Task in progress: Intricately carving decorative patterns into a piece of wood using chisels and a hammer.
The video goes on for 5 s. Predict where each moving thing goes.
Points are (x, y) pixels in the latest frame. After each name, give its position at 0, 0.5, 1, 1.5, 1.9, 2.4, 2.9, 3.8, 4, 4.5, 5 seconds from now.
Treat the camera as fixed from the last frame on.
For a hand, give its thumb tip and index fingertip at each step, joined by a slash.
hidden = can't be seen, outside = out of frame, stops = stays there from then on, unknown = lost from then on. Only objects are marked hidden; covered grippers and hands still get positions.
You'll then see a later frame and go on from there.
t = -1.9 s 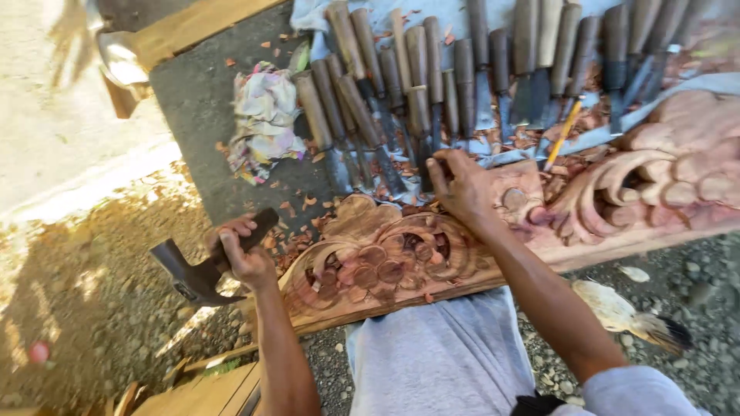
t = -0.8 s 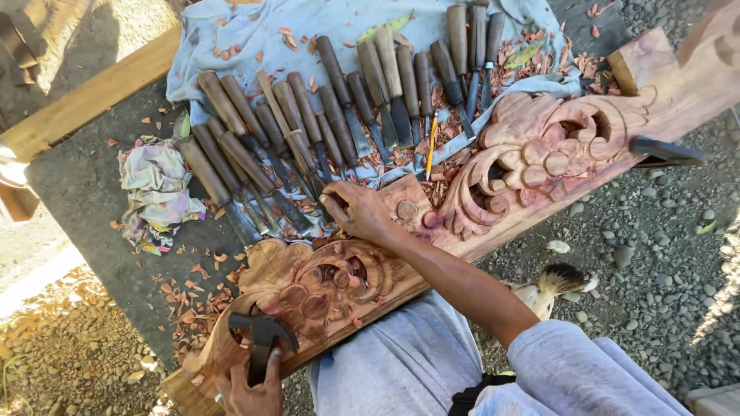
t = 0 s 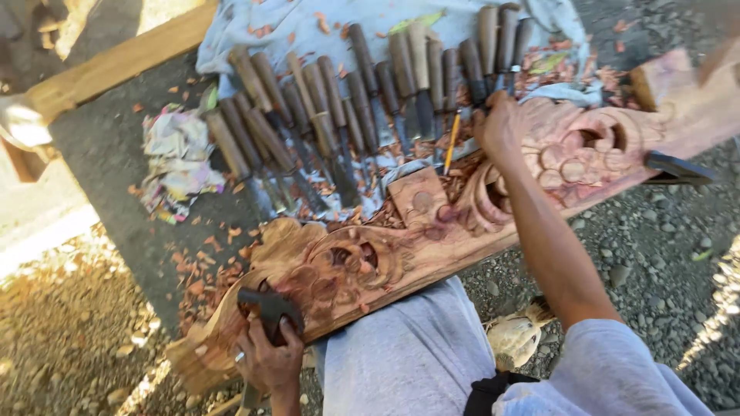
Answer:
black claw hammer: (266, 324) (265, 323) (264, 320) (266, 320) (274, 315) (134, 354) (117, 315) (99, 323) (97, 328) (111, 325) (103, 327)
dark-handled narrow chisel: (476, 86) (366, 102) (215, 178) (220, 177) (234, 186) stops
brown-handled slim chisel: (318, 98) (318, 98) (318, 98) (318, 98) (318, 98) (318, 98) (318, 98) (318, 98) (318, 98) (314, 93) (218, 55)
left hand: (281, 322)/(254, 319) (282, 321)/(255, 318) (281, 319)/(253, 315) (280, 320)/(251, 318) (287, 319)/(260, 315) (166, 323)/(149, 324) (127, 289)/(128, 290) (113, 298)/(129, 298) (110, 300)/(125, 299) (128, 298)/(139, 297) (125, 297)/(136, 299)
right hand: (480, 113)/(492, 100) (382, 148)/(380, 148) (227, 212)/(235, 204) (233, 217)/(236, 207) (339, 219)/(347, 216) (362, 271)/(368, 262) (359, 260)/(365, 254) (349, 252)/(347, 239) (354, 250)/(356, 241) (300, 85)/(309, 52) (219, 42)/(219, 32)

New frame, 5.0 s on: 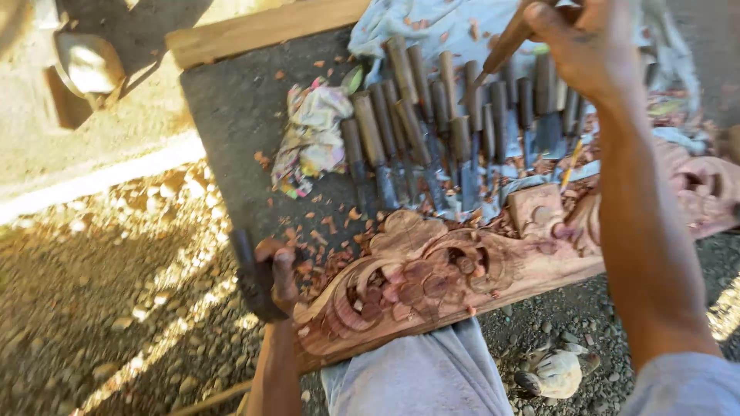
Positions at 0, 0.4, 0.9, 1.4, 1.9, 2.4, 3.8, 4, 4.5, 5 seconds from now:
black claw hammer: (257, 280) (264, 269) (270, 268) (266, 262) (276, 258) (339, 261) (439, 287) (437, 294) (329, 319) outside
brown-handled slim chisel: (509, 40) (340, 163) (362, 154) (473, 207) (504, 251) (445, 257) hidden hidden (480, 218) (422, 381)
left hand: (285, 252)/(288, 257) (289, 244)/(288, 247) (296, 244)/(292, 246) (297, 241)/(294, 242) (308, 238)/(295, 240) (359, 256)/(350, 239) (428, 294)/(423, 270) (414, 294)/(414, 275) (344, 324)/(333, 318) (358, 399)/(352, 410)
right hand: (521, 29)/(529, 21) (338, 176)/(337, 142) (344, 191)/(348, 188) (432, 234)/(437, 226) (461, 266)/(471, 256) (415, 271)/(420, 260) (451, 288)/(459, 271) (460, 284)/(466, 272) (470, 234)/(468, 213) (415, 365)/(419, 356)

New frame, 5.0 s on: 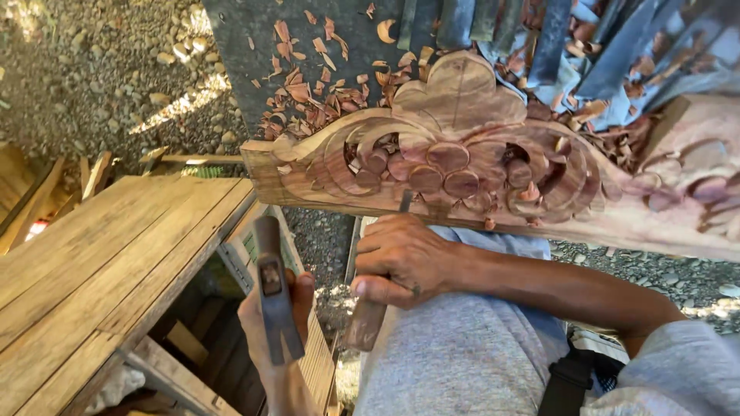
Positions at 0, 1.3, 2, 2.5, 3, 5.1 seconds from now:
black claw hammer: (275, 291) (279, 349) (329, 289) (223, 51) (243, 52) (243, 52)
brown-handled slim chisel: (377, 295) (396, 243) (435, 303) (464, 266) (473, 261) hidden
left hand: (303, 278)/(292, 286) (328, 315)/(315, 341) (337, 259)/(323, 272) (246, 62)/(218, 42) (365, 186)/(387, 165) (383, 197)/(393, 161)
right hand: (360, 292)/(376, 278) (390, 224)/(404, 229) (416, 285)/(430, 278) (486, 281)/(467, 261) (496, 271)/(470, 252) unknown

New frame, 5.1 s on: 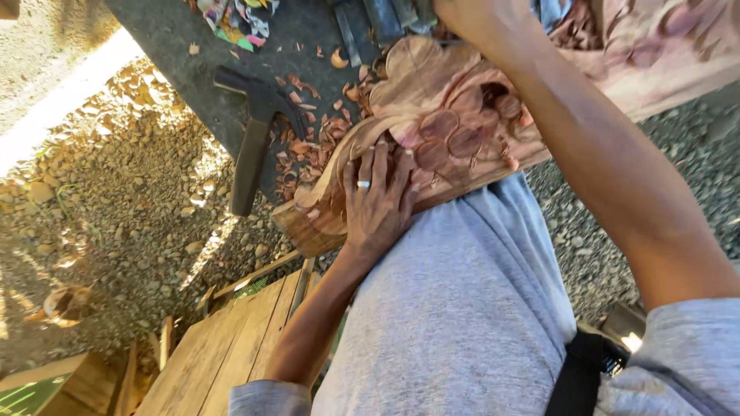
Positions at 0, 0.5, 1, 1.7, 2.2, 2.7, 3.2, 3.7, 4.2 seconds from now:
brown-handled wide chisel: hidden hidden (345, 232) (353, 224) (354, 217) (352, 218) (353, 205) (412, 259) (426, 269)
left hand: (416, 190)/(409, 157) (404, 195)/(392, 183) (331, 255)/(337, 227) (343, 244)/(347, 219) (342, 238)/(346, 217) (341, 236)/(346, 211) (339, 223)/(347, 201) (388, 213)/(394, 198) (404, 208)/(405, 181)

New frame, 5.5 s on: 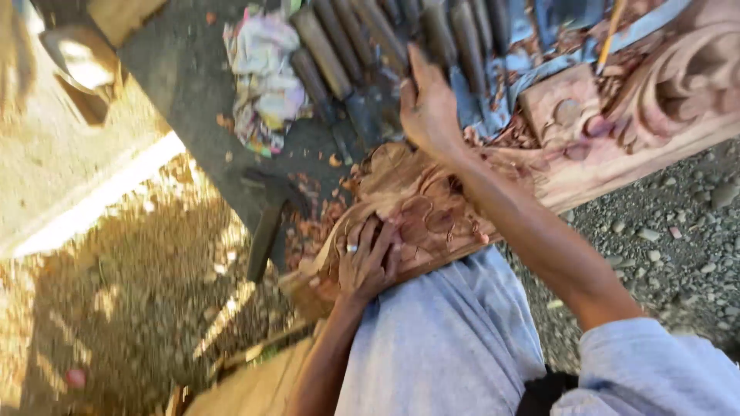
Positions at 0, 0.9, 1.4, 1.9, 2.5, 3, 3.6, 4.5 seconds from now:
dark-handled narrow chisel: (321, 102) (321, 102) (321, 102) (321, 102) (297, 68) (317, 260) (332, 249) (338, 249)
left hand: (397, 241)/(391, 214) (399, 232)/(399, 213) (398, 227)/(399, 217) (397, 220)/(391, 215) (388, 229)/(385, 224) (314, 284)/(313, 258) (342, 258)/(348, 240) (352, 253)/(357, 236)
right hand: (412, 80)/(419, 39) (407, 86)/(417, 37) (404, 85)/(409, 39) (395, 56)/(395, 32) (317, 119)/(322, 69) (318, 279)/(333, 237) (325, 269)/(345, 228) (333, 269)/(356, 231)

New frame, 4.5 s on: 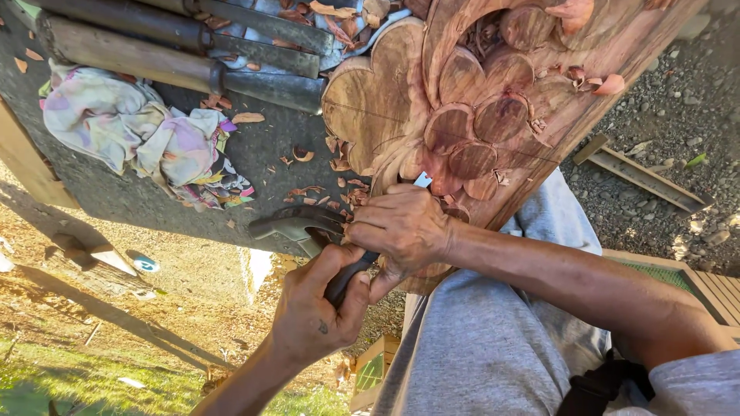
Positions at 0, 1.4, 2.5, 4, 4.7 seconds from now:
dark-handled narrow chisel: (358, 263) (368, 263) (363, 222) (410, 284) (407, 277)
left hand: (362, 274)/(359, 250) (369, 272)/(367, 247) (350, 233)/(356, 215) (411, 284)/(405, 264) (407, 279)/(402, 264)
right hand: (364, 288)/(361, 237) (369, 286)/(362, 230) (351, 247)/(356, 190) (427, 303)/(405, 262) (420, 299)/(405, 255)

